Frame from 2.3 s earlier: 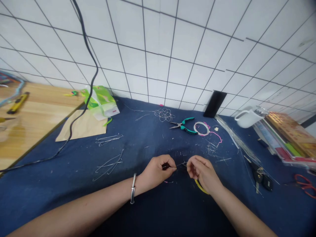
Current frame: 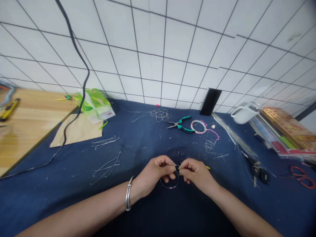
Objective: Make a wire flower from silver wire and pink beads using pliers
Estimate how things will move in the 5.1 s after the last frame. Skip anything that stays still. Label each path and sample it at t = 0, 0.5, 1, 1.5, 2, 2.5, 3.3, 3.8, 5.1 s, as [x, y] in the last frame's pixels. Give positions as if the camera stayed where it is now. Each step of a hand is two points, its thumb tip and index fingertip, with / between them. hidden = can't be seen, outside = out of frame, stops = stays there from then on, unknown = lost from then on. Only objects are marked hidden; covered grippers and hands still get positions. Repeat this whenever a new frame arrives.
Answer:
yellow-handled pliers: [201, 169] [201, 169] [201, 169] [201, 169] [201, 169] [201, 169] [201, 170] [200, 170] [187, 166]
left hand: [176, 167]/[175, 168] [173, 160]/[176, 166] [176, 166]/[176, 165] [177, 168]/[176, 170] [177, 168]/[175, 169] [178, 172]/[174, 170] [175, 172]/[169, 170] [173, 168]/[168, 165] [172, 163]/[170, 162]
right hand: [181, 171]/[181, 171] [183, 167]/[183, 168] [181, 170]/[181, 170] [180, 170]/[181, 170] [180, 171]/[180, 171] [180, 172]/[182, 170] [187, 172]/[184, 166] [201, 175]/[199, 168] [189, 170]/[186, 163]

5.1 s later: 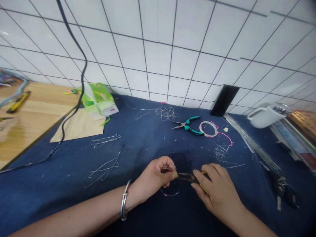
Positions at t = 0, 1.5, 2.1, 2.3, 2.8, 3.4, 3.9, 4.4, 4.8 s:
left hand: [177, 174]/[174, 172] [177, 176]/[176, 175] [177, 175]/[173, 173] [177, 175]/[173, 172] [176, 176]/[173, 174] [176, 175]/[174, 175] [176, 178]/[176, 178] [176, 176]/[178, 178] [176, 174]/[177, 174]
right hand: [197, 184]/[194, 174] [198, 183]/[194, 176] [196, 184]/[194, 174] [197, 184]/[194, 175] [196, 185]/[193, 179] [196, 184]/[194, 178] [197, 186]/[194, 180] [197, 185]/[195, 181] [199, 183]/[196, 178]

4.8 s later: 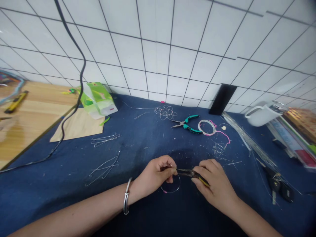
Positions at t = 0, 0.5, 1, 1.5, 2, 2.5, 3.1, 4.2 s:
silver wire loop with pink beads: [170, 181] [171, 181] [162, 165] [161, 161] [163, 162] [164, 164] [162, 165] [161, 167]
yellow-handled pliers: [195, 174] [194, 175] [186, 157] [185, 156] [186, 156] [187, 156] [185, 159] [184, 162]
left hand: [175, 170]/[176, 171] [176, 167]/[175, 170] [166, 151]/[165, 153] [163, 148]/[164, 150] [165, 148]/[165, 151] [166, 150]/[166, 153] [167, 155]/[166, 156] [167, 155]/[168, 159]
right hand: [197, 179]/[194, 174] [195, 178]/[192, 173] [182, 160]/[180, 156] [185, 159]/[183, 152] [187, 159]/[185, 152] [187, 159]/[186, 152] [186, 162]/[183, 157] [184, 164]/[181, 162]

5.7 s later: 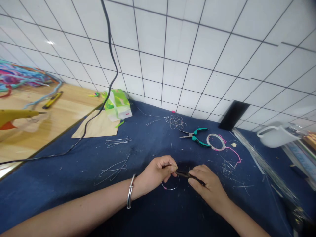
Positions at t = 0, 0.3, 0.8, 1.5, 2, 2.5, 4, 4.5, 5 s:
silver wire loop with pink beads: [170, 179] [170, 179] [170, 179] [171, 180] [171, 179] [172, 180] [174, 174] stops
yellow-handled pliers: [193, 178] [193, 177] [194, 177] [194, 178] [194, 178] [195, 179] [197, 178] [199, 178] [199, 176]
right hand: [191, 180]/[188, 179] [192, 180]/[189, 179] [193, 179]/[189, 176] [192, 180]/[190, 181] [192, 179]/[189, 180] [192, 180]/[192, 184] [197, 181]/[194, 176] [198, 181]/[195, 179] [198, 179]/[196, 175]

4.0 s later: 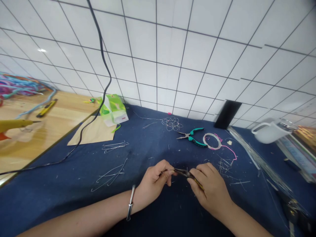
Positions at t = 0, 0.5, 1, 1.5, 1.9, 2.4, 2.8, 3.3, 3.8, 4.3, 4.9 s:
silver wire loop with pink beads: [170, 174] [171, 175] [171, 174] [172, 173] [172, 173] [170, 174] [172, 186] [175, 181] [176, 178] [177, 176] [177, 175]
yellow-handled pliers: [191, 176] [192, 176] [193, 174] [193, 174] [193, 174] [195, 171] [192, 179] [200, 173] stops
left hand: [172, 170]/[175, 173] [171, 171]/[176, 175] [173, 169]/[175, 171] [172, 171]/[176, 172] [171, 172]/[176, 172] [172, 165]/[174, 165] [178, 178]/[175, 175] [173, 167]/[175, 171] [173, 168]/[176, 171] [174, 170]/[177, 171] [175, 170]/[176, 171]
right hand: [193, 179]/[190, 176] [193, 180]/[191, 178] [194, 177]/[192, 174] [195, 177]/[193, 173] [194, 178]/[192, 173] [194, 173]/[194, 170] [184, 178]/[182, 175] [184, 169]/[183, 173] [185, 165]/[184, 169] stops

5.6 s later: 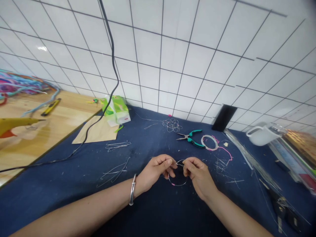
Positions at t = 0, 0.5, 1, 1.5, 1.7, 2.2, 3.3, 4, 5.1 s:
silver wire loop with pink beads: [178, 174] [178, 173] [174, 177] [171, 169] [171, 168] [171, 168] stops
left hand: [173, 160]/[176, 165] [172, 159]/[174, 161] [176, 165]/[177, 169] [170, 157]/[170, 162] [169, 156]/[169, 161] [165, 154]/[170, 160] stops
right hand: [188, 162]/[185, 164] [188, 161]/[185, 164] [183, 164]/[183, 169] [178, 171]/[177, 167] [172, 183]/[178, 161] [173, 180]/[178, 162] [172, 182]/[175, 163] stops

